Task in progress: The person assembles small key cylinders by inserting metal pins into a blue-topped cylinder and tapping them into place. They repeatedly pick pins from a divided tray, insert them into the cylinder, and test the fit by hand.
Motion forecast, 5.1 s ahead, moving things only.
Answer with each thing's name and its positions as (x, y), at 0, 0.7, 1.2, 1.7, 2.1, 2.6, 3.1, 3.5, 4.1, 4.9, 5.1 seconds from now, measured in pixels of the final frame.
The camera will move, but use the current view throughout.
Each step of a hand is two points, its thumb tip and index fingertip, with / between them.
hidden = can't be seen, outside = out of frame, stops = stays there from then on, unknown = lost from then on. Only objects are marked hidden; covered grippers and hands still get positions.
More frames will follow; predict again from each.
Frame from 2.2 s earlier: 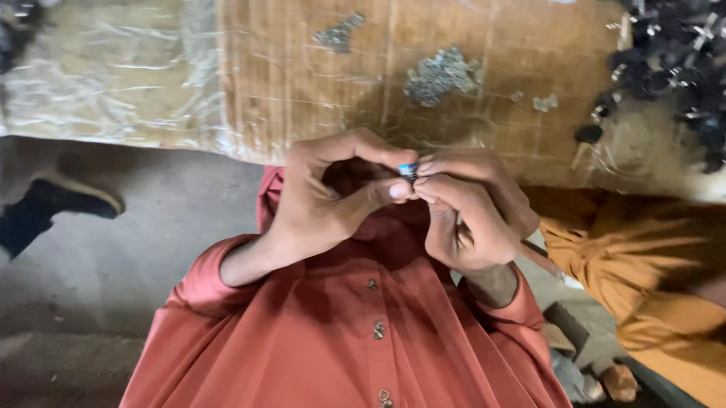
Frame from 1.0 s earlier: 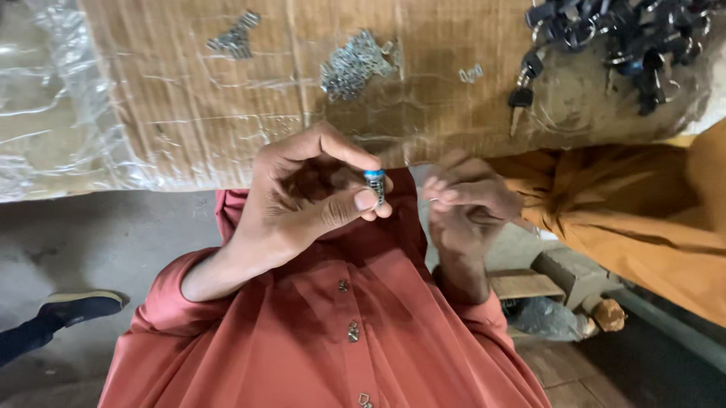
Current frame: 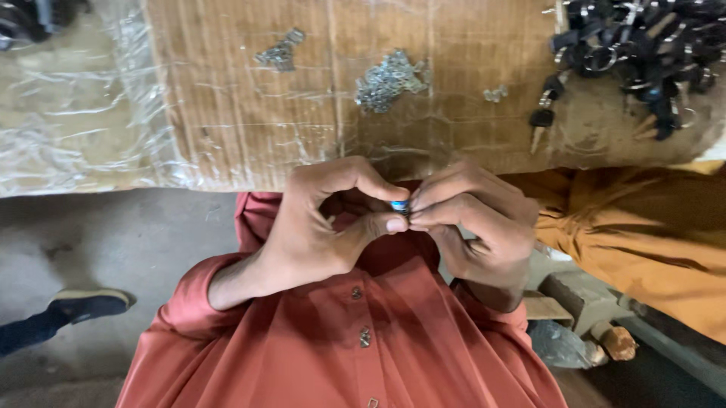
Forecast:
blue-topped lock cylinder: (400, 211) (397, 255) (397, 205) (392, 210) (369, 206) (531, 195) hidden hidden hidden hidden hidden
pair of black-headed keys on a ring: (546, 108) (546, 108) (573, 163) (453, 198) (411, 196) (557, 124) hidden hidden hidden hidden hidden
left hand: (399, 219)/(397, 201) (393, 264)/(406, 252) (385, 210)/(397, 195) (384, 211)/(396, 197) (357, 206)/(373, 192) (305, 197)/(333, 202) (226, 253)/(252, 241) (250, 194)/(264, 185) outside outside outside
right hand: (433, 215)/(436, 218) (466, 207)/(480, 187) (604, 152)/(628, 133) (439, 213)/(447, 194) (393, 195)/(405, 190) (523, 198)/(553, 123) outside outside outside outside outside

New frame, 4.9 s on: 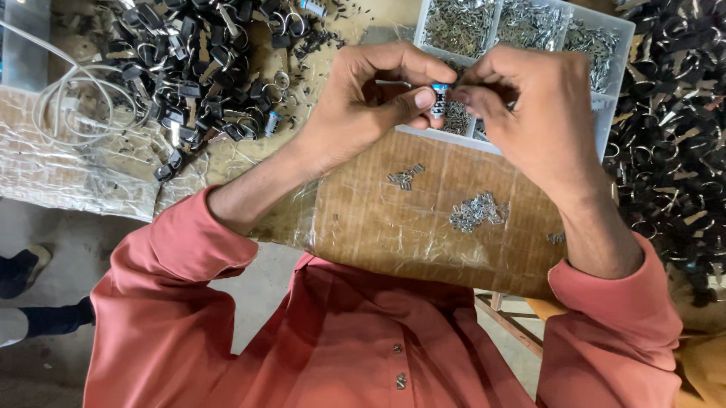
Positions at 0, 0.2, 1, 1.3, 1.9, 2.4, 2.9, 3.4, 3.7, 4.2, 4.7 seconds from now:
blue-topped lock cylinder: (438, 100) (437, 95) (427, 79) (426, 77) (428, 80) (439, 91) stops
left hand: (430, 97)/(446, 77) (429, 95)/(445, 73) (420, 80)/(433, 55) (417, 78)/(431, 51) (420, 82)/(433, 59) (430, 94)/(445, 69) (424, 96)/(440, 76) (426, 91)/(439, 67) (423, 91)/(435, 70) (429, 88)/(439, 64) (431, 88)/(437, 67)
right hand: (469, 84)/(468, 84) (470, 83)/(464, 75) (443, 106)/(446, 94) (450, 92)/(452, 95) (453, 80)/(458, 83) (453, 87)/(478, 51) (456, 81)/(480, 64) (460, 82)/(486, 64) (457, 77)/(471, 69) (461, 82)/(478, 70) (458, 79)/(489, 54)

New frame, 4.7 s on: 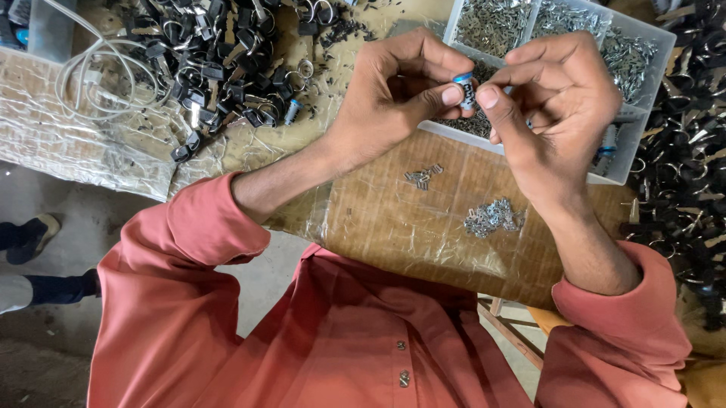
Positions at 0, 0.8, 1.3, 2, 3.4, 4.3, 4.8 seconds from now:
blue-topped lock cylinder: (465, 91) (464, 92) (466, 90) (464, 90) (465, 92) (467, 98) (468, 106)
left hand: (456, 91)/(465, 71) (456, 92)/(467, 72) (459, 96)/(459, 78) (455, 91)/(465, 68) (459, 94)/(470, 71) (463, 105)/(464, 88) (457, 105)/(479, 84)
right hand: (486, 84)/(521, 61) (486, 95)/(546, 61) (486, 87)/(531, 61) (476, 111)/(482, 101) (489, 84)/(506, 68) (484, 90)/(511, 77) (632, 94)/(655, 71)

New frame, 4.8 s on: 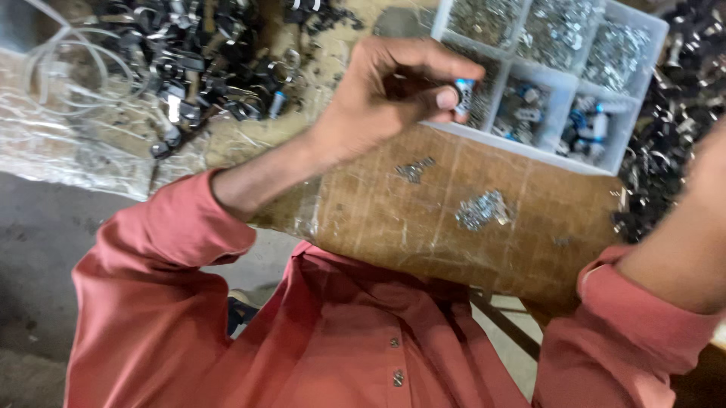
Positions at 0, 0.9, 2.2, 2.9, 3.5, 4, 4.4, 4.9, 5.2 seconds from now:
blue-topped lock cylinder: (463, 96) (253, 247) (372, 319) (444, 308) (384, 291) (411, 308) (457, 337) (480, 360) (476, 383)
pair of black-headed keys on a ring: hidden outside (595, 278) stops
left hand: (451, 96)/(474, 73) (229, 256)/(241, 245) (383, 319)/(385, 302) (433, 305)/(444, 289) (387, 295)/(382, 285) (406, 307)/(409, 294) (449, 328)/(453, 321) (474, 361)/(482, 354) (473, 390)/(478, 378)
right hand: (628, 82)/(652, 58) outside (470, 321)/(500, 276) (459, 306)/(465, 310) (414, 257)/(426, 233) (437, 295)/(436, 294) (473, 334)/(472, 342) (494, 353)/(501, 356) (502, 364)/(522, 336)

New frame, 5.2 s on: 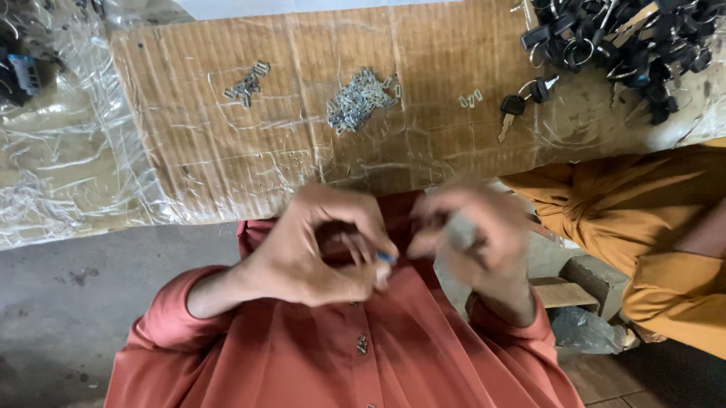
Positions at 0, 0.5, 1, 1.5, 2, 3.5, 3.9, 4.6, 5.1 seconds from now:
blue-topped lock cylinder: (383, 267) (370, 222) (397, 213) (396, 213) (381, 241) (222, 211) (196, 196) (316, 192) (224, 205)
small flat metal pin: (463, 102) (463, 102) (458, 209) hidden hidden hidden hidden hidden hidden
left hand: (383, 275)/(383, 261) (367, 216)/(365, 203) (385, 217)/(395, 193) (394, 225)/(397, 202) (379, 249)/(374, 233) (224, 209)/(208, 193) (194, 197)/(183, 184) (312, 203)/(309, 173) (232, 207)/(219, 192)
right hand: (416, 235)/(431, 196) (435, 198)/(462, 159) (452, 209)/(468, 199) (415, 201)/(417, 207) (439, 191)/(477, 128) (271, 170)/(256, 103) (318, 217)/(312, 165) (336, 187)/(329, 196) (290, 186)/(261, 125)

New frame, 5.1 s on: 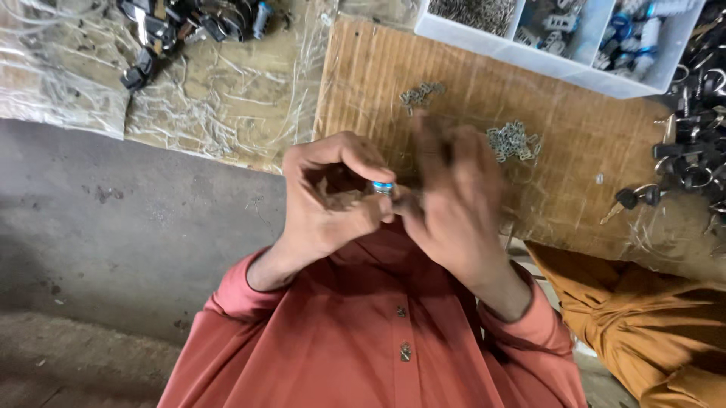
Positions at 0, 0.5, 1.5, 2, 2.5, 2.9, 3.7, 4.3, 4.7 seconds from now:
blue-topped lock cylinder: (383, 195) (439, 201) (462, 222) (478, 217) (496, 236) (478, 227) (457, 207) (502, 366) hidden
pair of black-headed keys on a ring: (633, 198) (633, 198) (633, 198) (660, 247) (487, 215) (459, 182) (503, 212) (511, 302) hidden
left hand: (388, 199)/(386, 183) (430, 210)/(437, 182) (458, 223)/(469, 208) (468, 219)/(485, 203) (491, 233)/(490, 215) (466, 229)/(462, 207) (445, 210)/(457, 195) (445, 299)/(469, 269) (369, 216)/(386, 199)
right hand: (418, 199)/(433, 142) (475, 218)/(486, 218) (664, 226)/(696, 203) (679, 248)/(713, 244) (501, 248)/(523, 225) (490, 227)/(505, 207) (518, 216)/(511, 217) (529, 317)/(529, 329) (578, 191)/(671, 112)

